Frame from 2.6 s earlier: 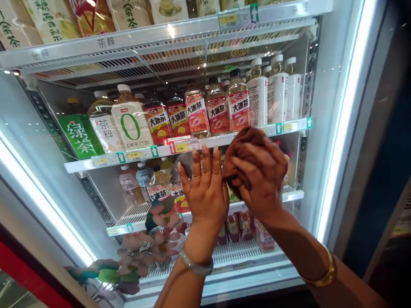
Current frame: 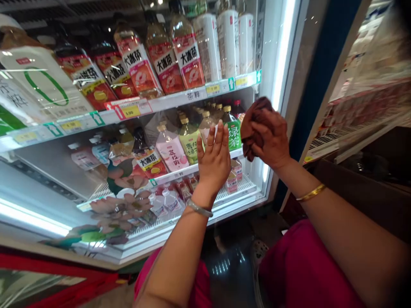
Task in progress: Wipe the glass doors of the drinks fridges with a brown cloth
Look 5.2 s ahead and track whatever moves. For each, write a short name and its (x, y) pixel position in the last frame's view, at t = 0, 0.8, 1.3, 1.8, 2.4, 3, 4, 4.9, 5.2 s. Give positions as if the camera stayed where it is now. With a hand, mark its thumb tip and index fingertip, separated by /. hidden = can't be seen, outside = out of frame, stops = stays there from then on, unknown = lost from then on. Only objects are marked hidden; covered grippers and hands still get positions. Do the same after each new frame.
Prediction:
brown cloth: (254, 124) (243, 143) (242, 147) (246, 141) (248, 134) (236, 142) (213, 122) (168, 146) (154, 152)
left hand: (224, 149)/(227, 126) (229, 145)/(227, 125) (224, 148)/(232, 128) (228, 144)/(232, 125) (234, 154)/(234, 132) (226, 162)/(225, 142) (184, 160)/(175, 139) (144, 177)/(123, 158) (136, 176)/(115, 158)
right hand: (246, 141)/(247, 126) (244, 141)/(246, 135) (255, 145)/(260, 156) (241, 146)/(246, 128) (243, 160)/(240, 141) (234, 161)/(229, 146) (211, 140)/(209, 119) unknown

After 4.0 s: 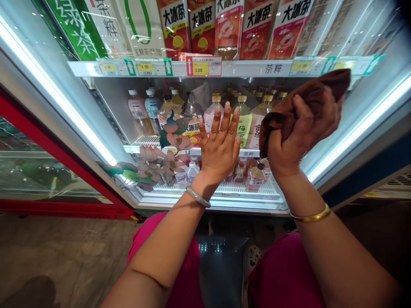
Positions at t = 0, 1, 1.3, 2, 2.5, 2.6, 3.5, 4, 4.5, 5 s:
brown cloth: (299, 104) (232, 115) (215, 118) (203, 136) (206, 141) (206, 141) (223, 116) (215, 106) (229, 103) (229, 108)
left hand: (237, 138)/(238, 111) (194, 139)/(188, 111) (188, 136)/(181, 109) stops

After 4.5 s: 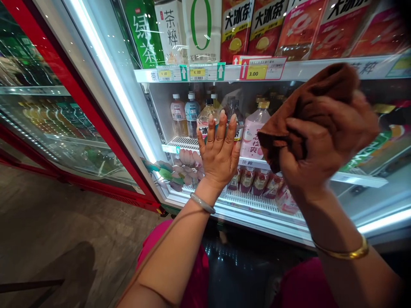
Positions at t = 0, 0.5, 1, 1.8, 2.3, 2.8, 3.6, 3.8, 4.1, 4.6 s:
brown cloth: (302, 110) (299, 116) (311, 109) (257, 147) (259, 152) (259, 153) (262, 148) (292, 135) (262, 149) (284, 127)
left hand: (235, 145)/(233, 117) (235, 144)/(234, 117) (235, 144)/(234, 117) (234, 144)/(234, 117) (235, 143)/(234, 117) (235, 143)/(234, 117) (235, 143)/(233, 116) (235, 143)/(234, 116) (236, 143)/(234, 117) (272, 169)/(278, 135)
right hand: (278, 144)/(284, 124) (280, 146)/(283, 133) (290, 140)/(297, 125) (246, 162)/(246, 159) (248, 167)/(247, 166) (249, 169)/(249, 166) (256, 166)/(257, 162) (272, 157)/(279, 148) (254, 165)/(255, 162) (271, 155)/(271, 141)

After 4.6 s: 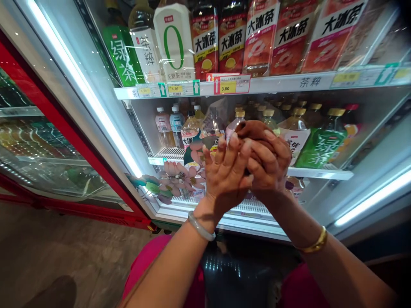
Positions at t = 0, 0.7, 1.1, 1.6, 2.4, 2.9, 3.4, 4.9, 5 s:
brown cloth: (254, 137) (245, 129) (241, 121) (237, 123) (228, 103) (203, 97) (219, 107) (247, 119) (240, 110)
left hand: (247, 175)/(244, 146) (247, 176)/(235, 130) (244, 136)/(250, 107) (252, 135)/(244, 113) (232, 116)/(236, 81) (214, 113)/(198, 70) (223, 121)/(224, 87) (253, 132)/(264, 114) (248, 128)/(260, 108)
right hand: (246, 162)/(244, 150) (252, 166)/(253, 132) (299, 114)/(298, 86) (271, 116)/(277, 83) (267, 120)/(277, 84) (266, 119)/(282, 79) (263, 117)/(291, 71) (271, 117)/(303, 70) (269, 117)/(302, 69)

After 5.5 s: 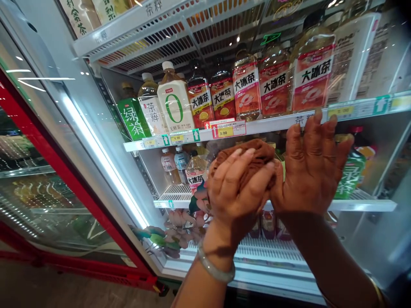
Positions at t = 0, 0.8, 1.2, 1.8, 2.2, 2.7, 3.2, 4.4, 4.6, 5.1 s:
brown cloth: (245, 164) (207, 163) (231, 161) (200, 163) (229, 164) (229, 165) (213, 163) (197, 166) (240, 175) (236, 176)
left hand: (258, 179)/(266, 164) (216, 171)/(211, 154) (243, 175)/(247, 161) (210, 170)/(206, 155) (234, 177)/(238, 163) (238, 178)/(243, 165) (232, 176)/(236, 162) (206, 173)/(202, 160) (250, 189)/(258, 181) (250, 191)/(258, 183)

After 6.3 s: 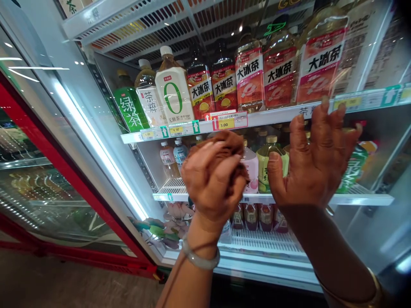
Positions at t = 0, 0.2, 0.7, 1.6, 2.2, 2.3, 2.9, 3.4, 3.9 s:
brown cloth: (223, 156) (202, 156) (210, 157) (227, 161) (225, 162) (233, 164) (227, 158) (229, 159) (239, 165)
left hand: (230, 169)/(235, 158) (211, 166)/(211, 152) (219, 168)/(221, 155) (238, 175)/(247, 166) (234, 175)/(241, 165) (240, 176)/(248, 168) (238, 173)/(245, 163) (240, 173)/(246, 165) (249, 178)/(257, 170)

